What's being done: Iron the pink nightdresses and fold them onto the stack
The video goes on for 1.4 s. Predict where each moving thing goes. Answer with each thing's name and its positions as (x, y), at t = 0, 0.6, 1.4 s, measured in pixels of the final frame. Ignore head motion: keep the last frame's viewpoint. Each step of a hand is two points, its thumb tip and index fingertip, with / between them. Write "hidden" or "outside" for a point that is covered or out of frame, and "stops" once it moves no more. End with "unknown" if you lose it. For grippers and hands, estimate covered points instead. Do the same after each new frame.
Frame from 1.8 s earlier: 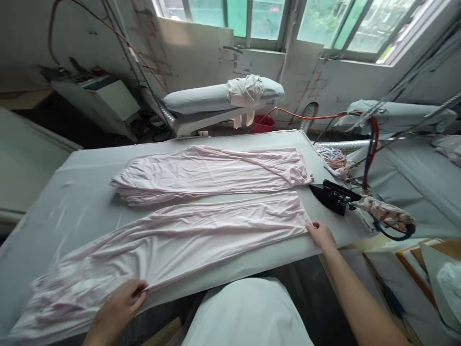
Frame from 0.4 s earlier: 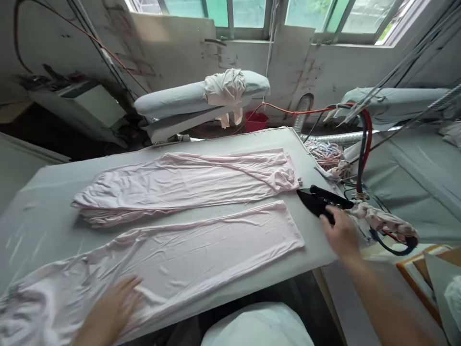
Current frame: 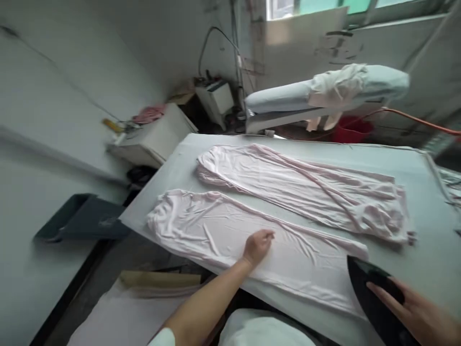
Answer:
black steam iron: (378, 300) (291, 244) (197, 196)
pale pink nightdress: (256, 245) (239, 240) (200, 234)
left hand: (269, 235)/(275, 233) (214, 202)/(214, 201) (154, 208)/(149, 207)
right hand: (373, 290)/(370, 283) (280, 240)/(289, 242) (188, 191)/(201, 193)

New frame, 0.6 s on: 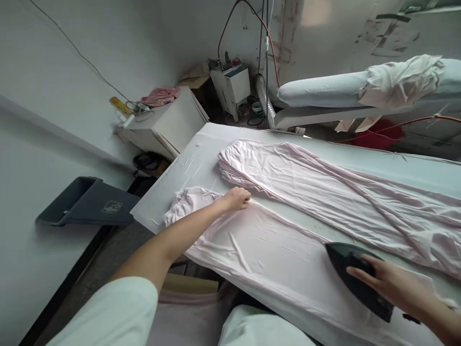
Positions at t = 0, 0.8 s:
black steam iron: (358, 276) (232, 199)
pale pink nightdress: (277, 255) (228, 240)
left hand: (245, 206)/(246, 205) (176, 204)/(170, 202)
right hand: (338, 266)/(344, 267) (219, 192)/(233, 194)

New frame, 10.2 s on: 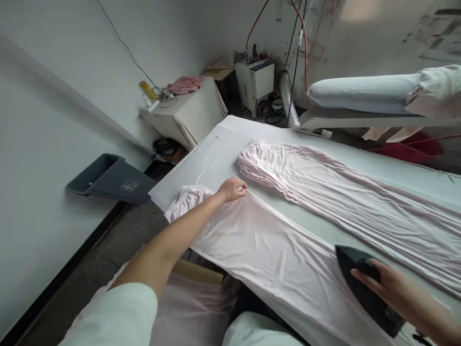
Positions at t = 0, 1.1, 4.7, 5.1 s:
black steam iron: (367, 286) (187, 233) outside outside
pale pink nightdress: (277, 259) (235, 221) hidden hidden
pale pink nightdress: (353, 197) (353, 197) (268, 215) (284, 227)
left hand: (243, 192)/(245, 192) (178, 209)/(180, 210) unknown
right hand: (338, 268)/(349, 273) (162, 250)/(173, 244) outside outside

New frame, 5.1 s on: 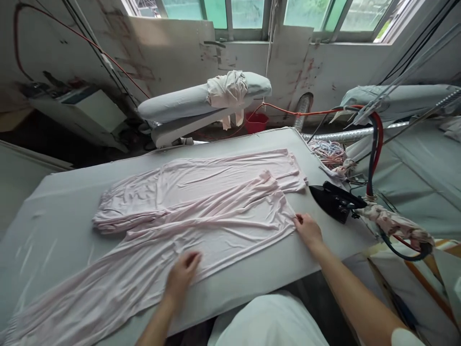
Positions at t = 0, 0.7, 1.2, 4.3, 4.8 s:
black steam iron: (333, 202) (333, 202) (333, 202) (333, 201) (297, 237)
pale pink nightdress: (180, 255) (167, 214) (195, 215) hidden (217, 268)
left hand: (203, 249)/(201, 254) (48, 145)/(74, 150) (197, 155)/(196, 163) unknown
right hand: (295, 220)/(294, 218) (274, 192)/(272, 191) (283, 211)/(285, 213) (320, 216)/(323, 204) (285, 230)/(282, 221)

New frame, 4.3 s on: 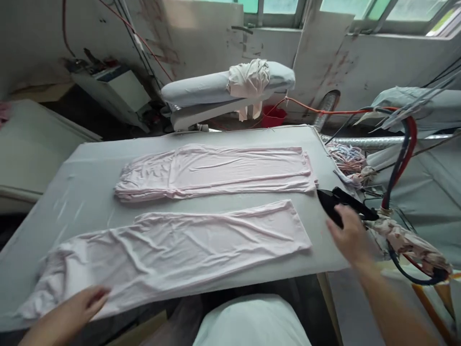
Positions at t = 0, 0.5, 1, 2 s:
black steam iron: (340, 207) (294, 236) (251, 254) (124, 306)
pale pink nightdress: hidden (217, 248) (182, 259) (85, 279)
right hand: (324, 219)/(328, 208) (285, 227)/(283, 217) unknown

